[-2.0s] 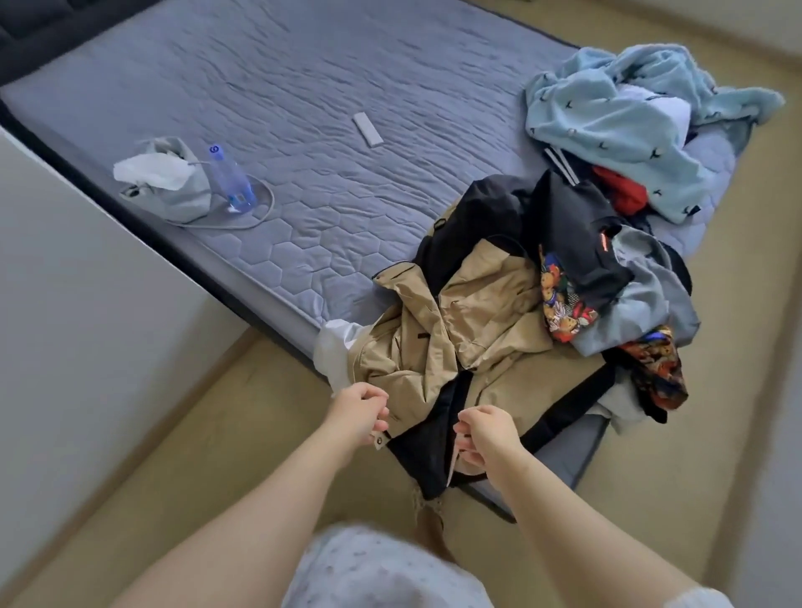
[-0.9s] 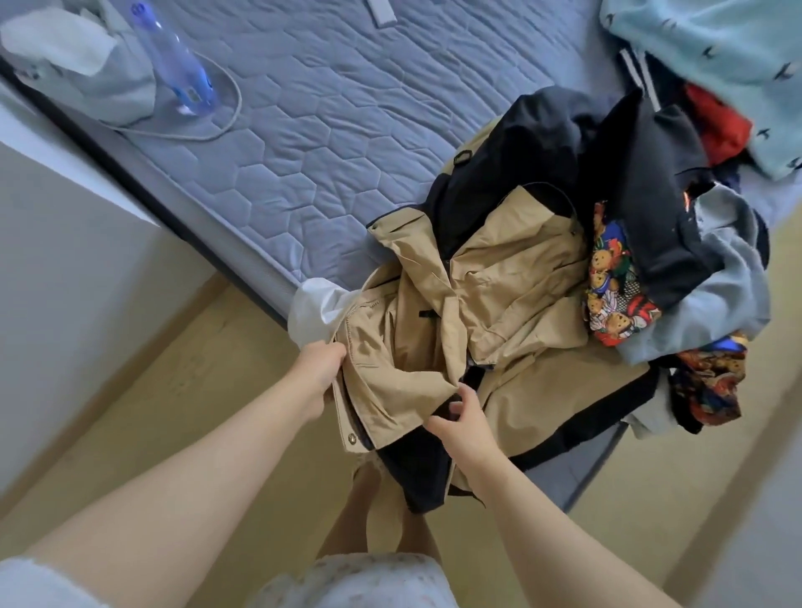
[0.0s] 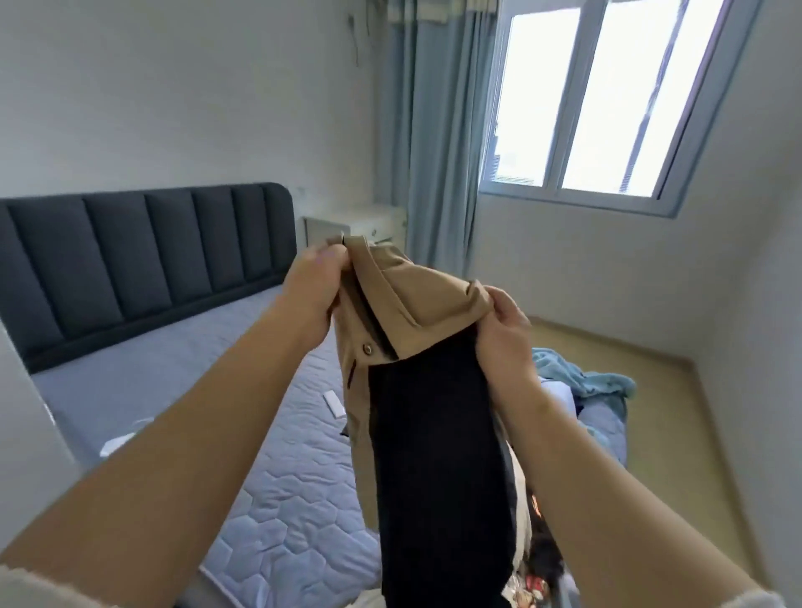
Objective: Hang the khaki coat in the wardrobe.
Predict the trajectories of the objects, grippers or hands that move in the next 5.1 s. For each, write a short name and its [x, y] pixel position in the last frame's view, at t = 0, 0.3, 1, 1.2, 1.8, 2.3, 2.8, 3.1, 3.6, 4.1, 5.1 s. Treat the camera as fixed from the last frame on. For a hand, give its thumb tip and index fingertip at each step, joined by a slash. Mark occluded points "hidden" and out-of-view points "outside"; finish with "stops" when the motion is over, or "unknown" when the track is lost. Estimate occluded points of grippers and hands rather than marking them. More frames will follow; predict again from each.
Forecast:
khaki and black coat: [432, 432] [405, 407] [381, 487] [390, 474] [412, 499] [411, 475] [414, 429] [389, 368] [309, 432] [338, 491] [366, 517]
left hand: [346, 259]/[365, 251] [325, 256]/[338, 247] [329, 429]/[325, 446] [354, 370]/[365, 359] [434, 375]/[429, 372] [407, 400]/[419, 377] [405, 297]/[401, 311] [389, 182]/[395, 198] [326, 306]/[322, 314] [300, 439]/[299, 434] [349, 476]/[356, 440]
right hand: [469, 293]/[456, 293] [471, 259]/[454, 263] [428, 355]/[418, 355] [432, 340]/[421, 345] [429, 340]/[429, 369] [430, 336]/[426, 336] [469, 321]/[482, 307] [437, 207]/[453, 191] [306, 323]/[300, 320] [365, 361]/[362, 375] [370, 355]/[373, 384]

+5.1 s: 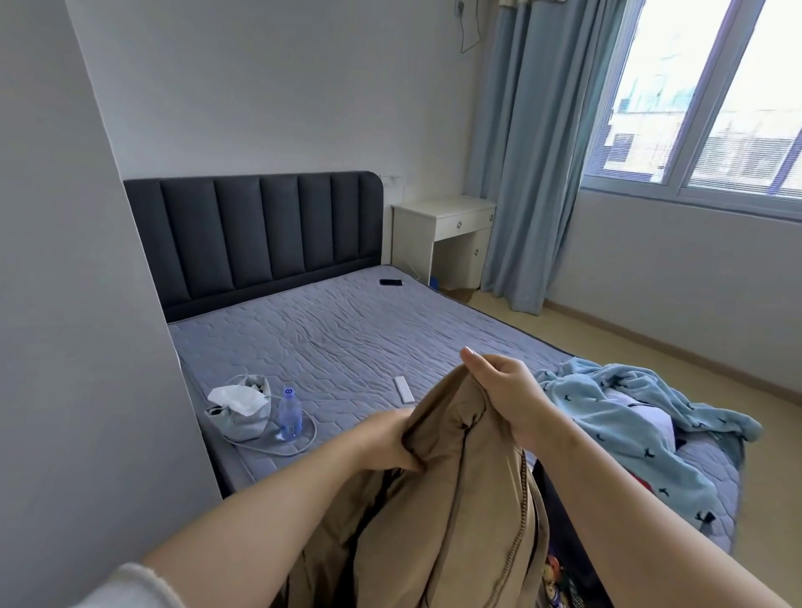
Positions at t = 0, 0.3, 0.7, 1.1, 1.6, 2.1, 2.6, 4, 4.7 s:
khaki and black coat: [432, 508] [411, 495] [298, 475] outside hidden hidden hidden hidden hidden
left hand: [421, 464]/[430, 429] [370, 365]/[365, 380] [198, 312]/[211, 331] unknown
right hand: [456, 348]/[455, 377] [418, 425]/[434, 398] [319, 329]/[299, 337] outside unknown

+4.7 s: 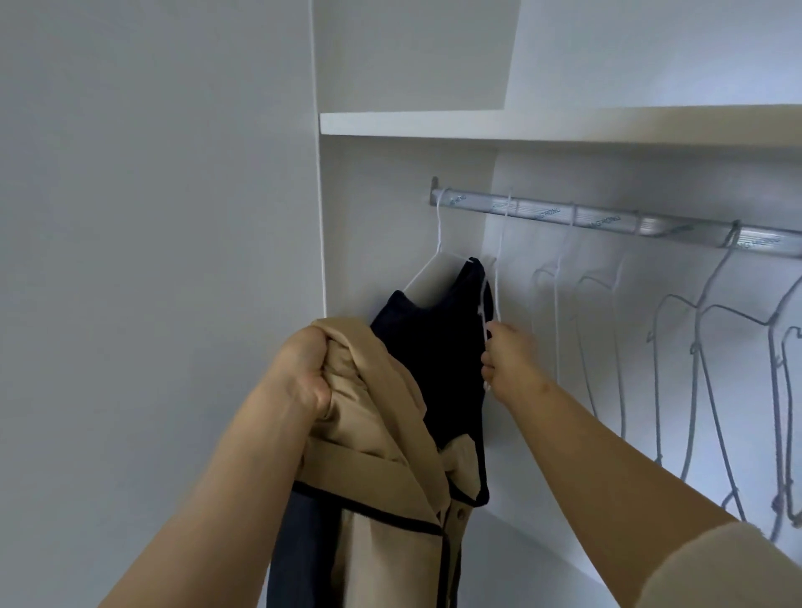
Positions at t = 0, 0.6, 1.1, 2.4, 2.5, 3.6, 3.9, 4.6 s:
khaki and black coat: [370, 464] [374, 523] outside outside outside outside outside outside
white wire hanger: [493, 295] [475, 323] [400, 423] outside outside outside outside outside
left hand: [341, 334]/[372, 342] [349, 363]/[376, 367] [343, 459]/[365, 440] outside outside/[481, 586] [375, 488]/[367, 505] outside outside/[532, 545]
right hand: [490, 328]/[488, 333] [500, 349]/[505, 364] [457, 541]/[436, 565] outside outside outside outside outside

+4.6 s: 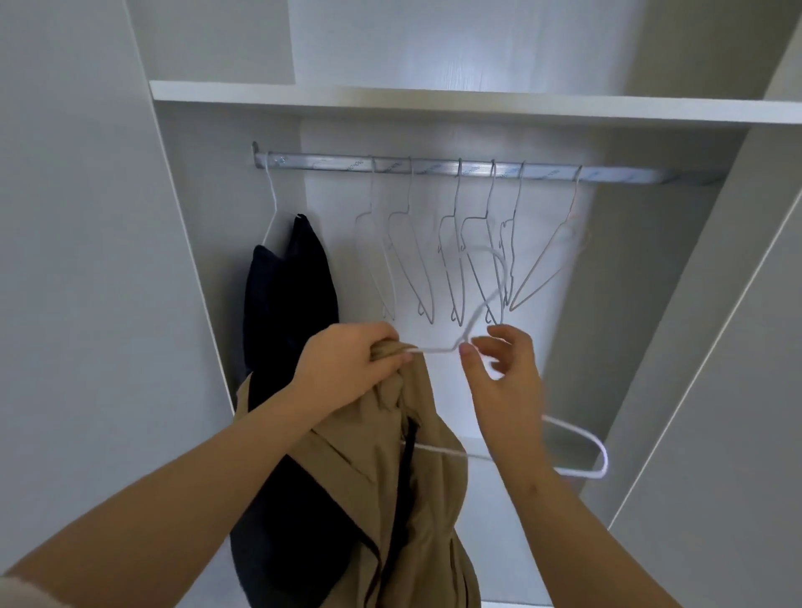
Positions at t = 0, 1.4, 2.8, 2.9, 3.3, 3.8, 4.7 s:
khaki and black coat: [357, 483] [296, 480] [338, 490] [342, 490] [348, 494] [351, 491] [376, 512]
white wire hanger: [457, 395] [345, 375] [364, 405] [368, 411] [379, 393] [379, 375] [389, 426]
left hand: [411, 347]/[399, 333] [274, 324]/[268, 328] [304, 336]/[286, 343] [322, 342]/[290, 348] [336, 343]/[313, 351] [324, 352]/[317, 338] [343, 398]/[330, 395]
right hand: [465, 338]/[483, 333] [435, 424]/[447, 440] [506, 398]/[512, 396] [515, 393]/[520, 392] [427, 382]/[422, 387] [451, 354]/[441, 361] [448, 404]/[446, 435]

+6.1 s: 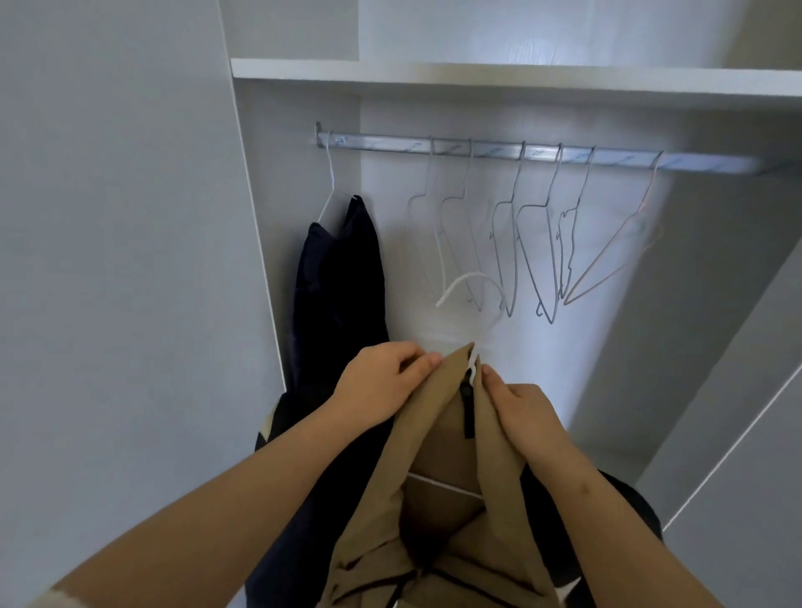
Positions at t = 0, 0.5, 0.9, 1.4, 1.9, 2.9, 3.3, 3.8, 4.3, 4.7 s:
khaki and black coat: [439, 495] [485, 499] [491, 504] [469, 485] [428, 429] [399, 298] [387, 307] [388, 326] [377, 335] [375, 340]
white wire hanger: [466, 401] [549, 407] [572, 422] [569, 397] [436, 278] [372, 126] [374, 147] [372, 152] [359, 152] [355, 154]
left hand: [436, 351]/[429, 366] [439, 360]/[440, 369] [480, 385]/[480, 383] [432, 357]/[439, 358] [381, 303]/[387, 293] [324, 228]/[329, 218] [329, 233]/[337, 224] [307, 257]/[313, 233] [302, 257]/[311, 230] [323, 266]/[310, 248]
right hand: [483, 358]/[487, 417] [558, 376]/[537, 421] [554, 388]/[553, 441] [562, 385]/[549, 412] [438, 346]/[426, 341] [387, 179]/[381, 183] [383, 205]/[379, 202] [378, 250]/[393, 228] [355, 246]/[367, 225] [360, 256]/[373, 250]

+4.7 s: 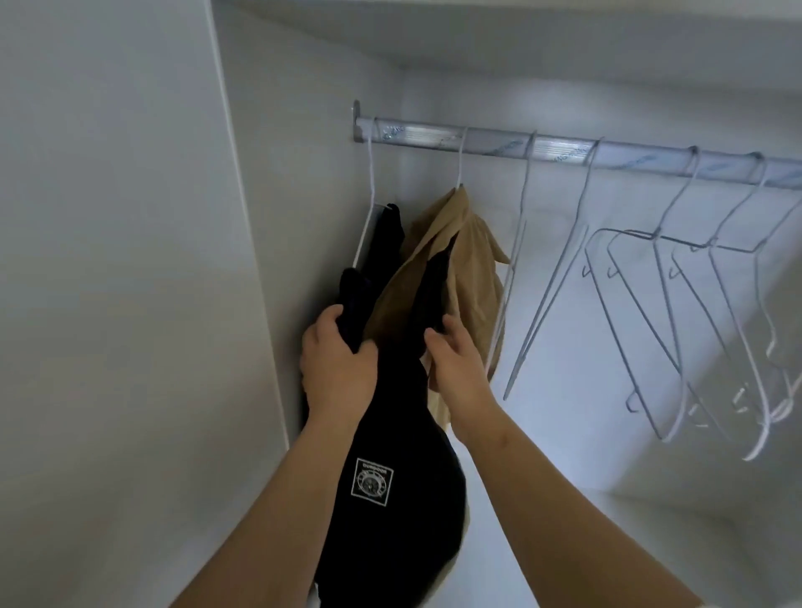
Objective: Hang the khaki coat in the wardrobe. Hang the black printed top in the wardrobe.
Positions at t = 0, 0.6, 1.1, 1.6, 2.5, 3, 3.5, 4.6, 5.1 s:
khaki and black coat: [414, 401] [417, 385] [417, 385] [417, 385] hidden hidden hidden hidden hidden
white wire hanger: [460, 173] [497, 206] hidden hidden hidden hidden hidden hidden hidden
left hand: [366, 339]/[343, 305] outside outside unknown
right hand: [426, 326]/[439, 308] outside unknown

